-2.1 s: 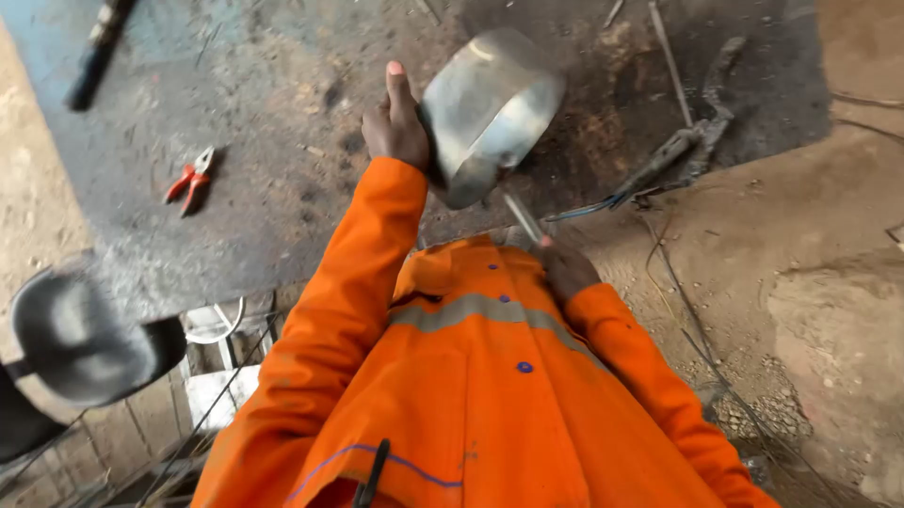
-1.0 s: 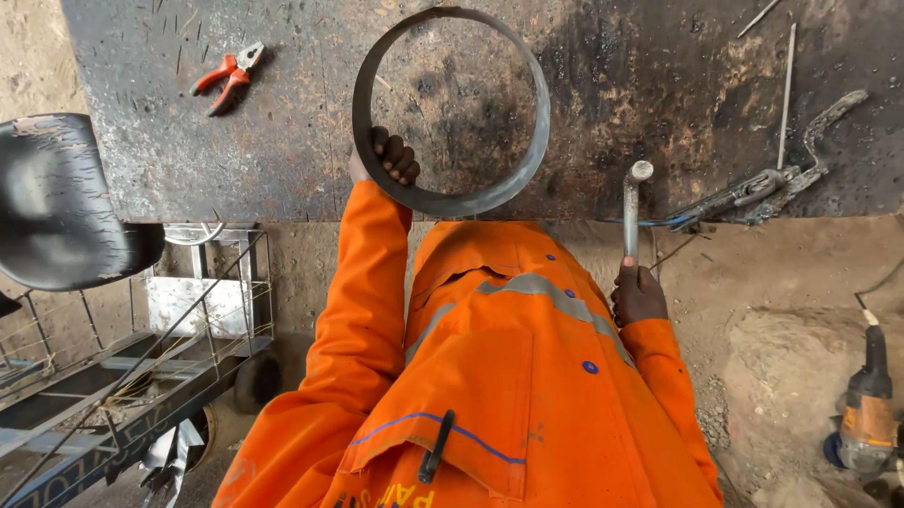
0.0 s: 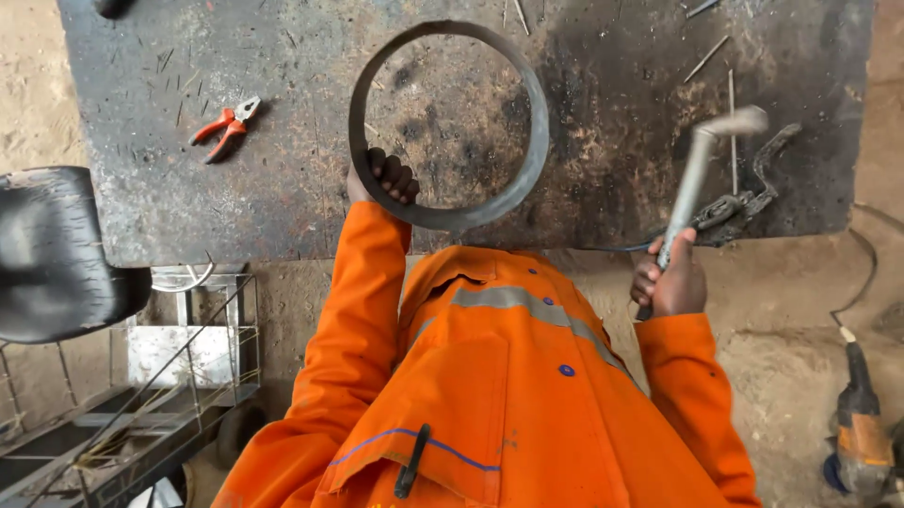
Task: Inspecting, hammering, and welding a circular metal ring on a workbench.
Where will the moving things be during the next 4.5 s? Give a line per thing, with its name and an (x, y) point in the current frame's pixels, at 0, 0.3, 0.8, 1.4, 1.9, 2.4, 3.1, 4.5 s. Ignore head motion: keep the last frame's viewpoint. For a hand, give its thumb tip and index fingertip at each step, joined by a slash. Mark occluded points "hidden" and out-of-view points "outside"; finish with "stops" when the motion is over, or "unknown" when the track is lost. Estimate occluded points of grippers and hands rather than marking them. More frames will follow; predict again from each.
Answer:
wide steel ring: (449, 126) (457, 62) (438, 52) (547, 80) (522, 95) (538, 103) (487, 122) (663, 115)
small all-metal hammer: (689, 186) (624, 153) (601, 180) (705, 129) (704, 143) (640, 201) (597, 156) (595, 180)
left hand: (362, 152)/(373, 174) (386, 131)/(403, 153) (354, 125)/(388, 148) (435, 47)/(427, 107) (410, 52)/(405, 103) (427, 68)/(433, 115) (390, 88)/(393, 121) (258, 69)/(320, 62)
right hand: (692, 229)/(652, 248) (631, 202)/(604, 231) (609, 221)/(582, 248) (723, 168)/(663, 196) (719, 183)/(664, 209) (643, 214)/(615, 242) (642, 157)/(634, 172) (781, 147)/(757, 167)

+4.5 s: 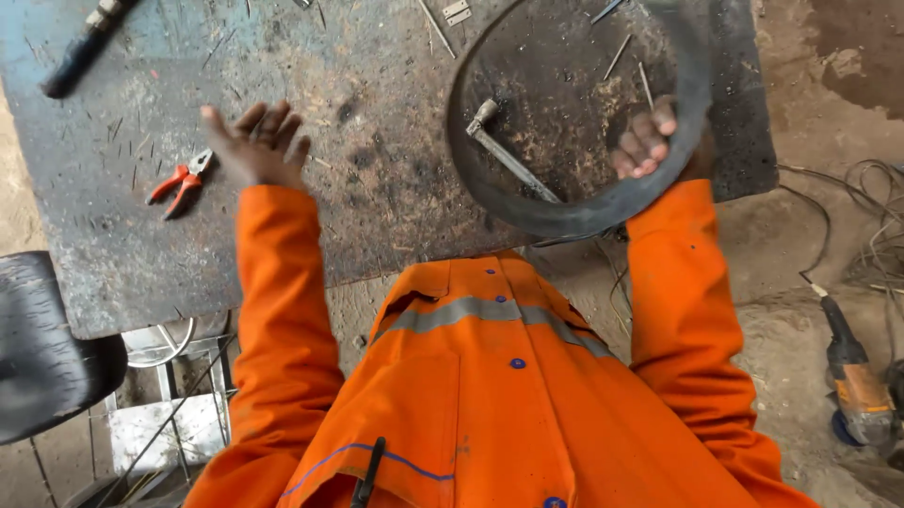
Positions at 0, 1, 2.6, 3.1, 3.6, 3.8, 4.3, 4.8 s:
wide steel ring: (579, 104) (510, 156) (565, 198) (553, 177) (586, 164) (582, 176) (562, 154) (615, 188)
left hand: (202, 119)/(262, 107) (428, 56)/(432, 75) (478, 89)/(477, 140) (379, 79)/(441, 91) (376, 90)/(413, 82) (391, 102)/(439, 120) (421, 104)/(445, 145) (386, 101)/(425, 104)
right hand: (685, 115)/(667, 134) (638, 117)/(629, 94) (691, 85)/(620, 126) (650, 129)/(644, 165) (719, 102)/(648, 125) (706, 102)/(638, 128) (664, 173)/(644, 181) (748, 133)/(707, 176)

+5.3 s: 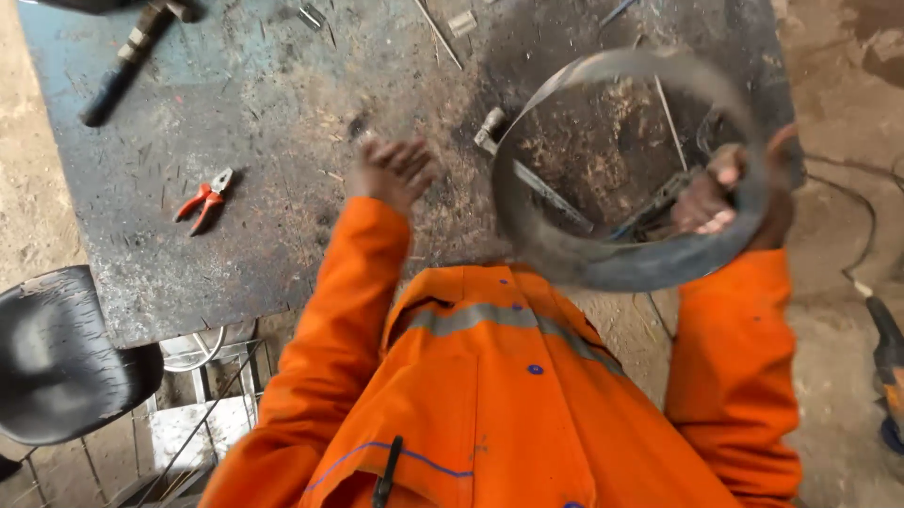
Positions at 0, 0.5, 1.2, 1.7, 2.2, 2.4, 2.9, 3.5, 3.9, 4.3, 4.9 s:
wide steel ring: (631, 169) (618, 149) (534, 160) (531, 160) (595, 153) (582, 162) (541, 136) (522, 157) (536, 162) (550, 144) (580, 141)
left hand: (363, 145)/(392, 141) (385, 143)/(409, 155) (399, 152)/(423, 201) (384, 111)/(423, 155) (357, 126)/(398, 119) (323, 133)/(368, 133) (423, 125)/(428, 176) (320, 114)/(357, 120) (422, 126)/(427, 142) (426, 145)/(449, 183) (426, 144)/(450, 180)
right hand: (789, 123)/(725, 182) (771, 109)/(707, 167) (624, 224)/(581, 152) (645, 157)/(624, 174) (765, 108)/(686, 136) (694, 136)/(663, 138) (677, 140)/(615, 146) (681, 135)/(636, 169) (645, 167)/(624, 158) (673, 144)/(632, 150) (677, 137)/(661, 191)

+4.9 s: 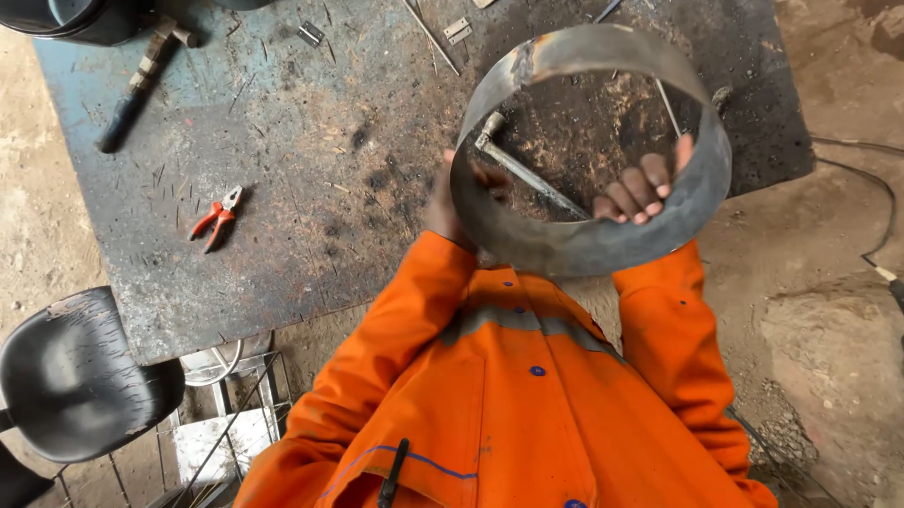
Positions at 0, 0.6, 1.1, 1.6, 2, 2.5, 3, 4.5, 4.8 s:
wide steel ring: (590, 150) (679, 140) (647, 146) (551, 144) (552, 195) (611, 165) (571, 184) (627, 173) (660, 163)
left hand: (438, 155)/(462, 190) (369, 143)/(401, 149) (427, 158)/(452, 168) (444, 171)/(463, 195) (444, 135)/(444, 187) (334, 157)/(379, 150) (396, 111)/(441, 119) (270, 146)/(337, 137) (307, 118)/(364, 109)
right hand: (688, 145)/(673, 198) (816, 141)/(775, 202) (796, 132)/(747, 206) (630, 172)/(609, 208) (709, 134)/(632, 148) (720, 156)/(680, 170) (661, 132)/(637, 153) (762, 125)/(714, 189) (821, 126)/(761, 186)

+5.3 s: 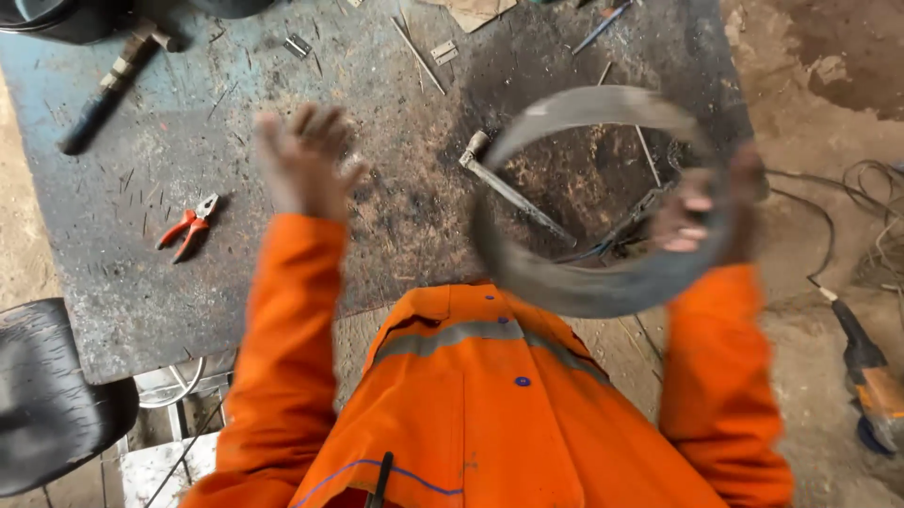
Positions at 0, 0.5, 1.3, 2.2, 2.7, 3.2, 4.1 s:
wide steel ring: (602, 200) (564, 212) (601, 182) (581, 184) (557, 207) (554, 177) (482, 178)
left hand: (303, 118)/(355, 105) (348, 124)/(393, 108) (380, 131)/(412, 131) (354, 153)/(393, 159) (330, 163)/(371, 154) (322, 123)/(353, 107) (484, 214)/(469, 229)
right hand: (740, 151)/(690, 213) (711, 147)/(659, 208) (743, 151)/(685, 200) (663, 202)/(650, 194) (669, 151)/(639, 202) (675, 114)/(646, 184) (582, 153)/(526, 162)

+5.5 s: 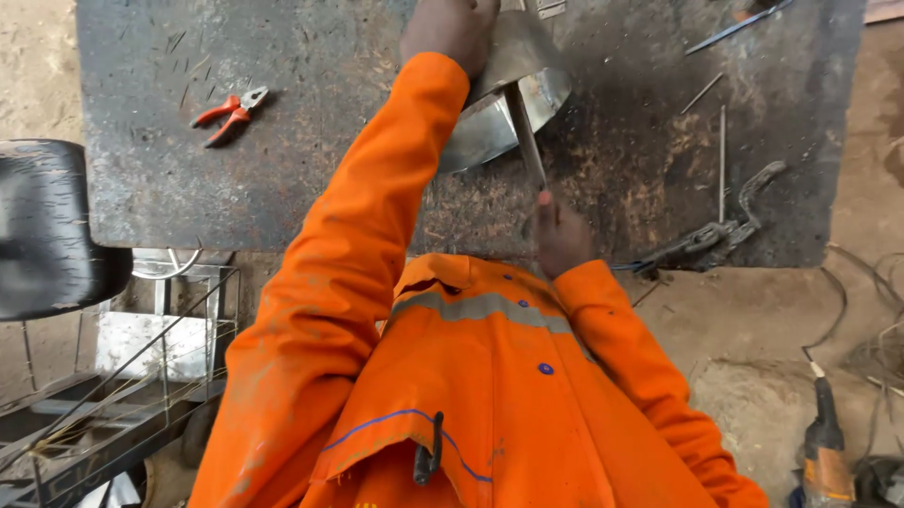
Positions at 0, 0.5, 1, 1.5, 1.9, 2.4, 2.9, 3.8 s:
wide steel ring: (501, 92) (502, 80) (516, 100) (498, 103) (514, 108) (512, 101) (512, 143) (576, 157)
small all-metal hammer: (524, 135) (516, 161) (517, 173) (520, 179) (516, 180) (525, 192) (626, 185) (630, 189)
left hand: outside/(476, 29) (490, 15)/outside (497, 1)/(494, 10) outside/(469, 21) outside outside/(475, 46) (523, 186)/(489, 171) (448, 159)/(478, 180)
right hand: (549, 191)/(544, 226) (538, 199)/(543, 230) (538, 194)/(538, 233) (552, 211)/(550, 222) (535, 213)/(534, 246) (554, 235)/(549, 268) (584, 236)/(616, 220) (603, 228)/(612, 202)

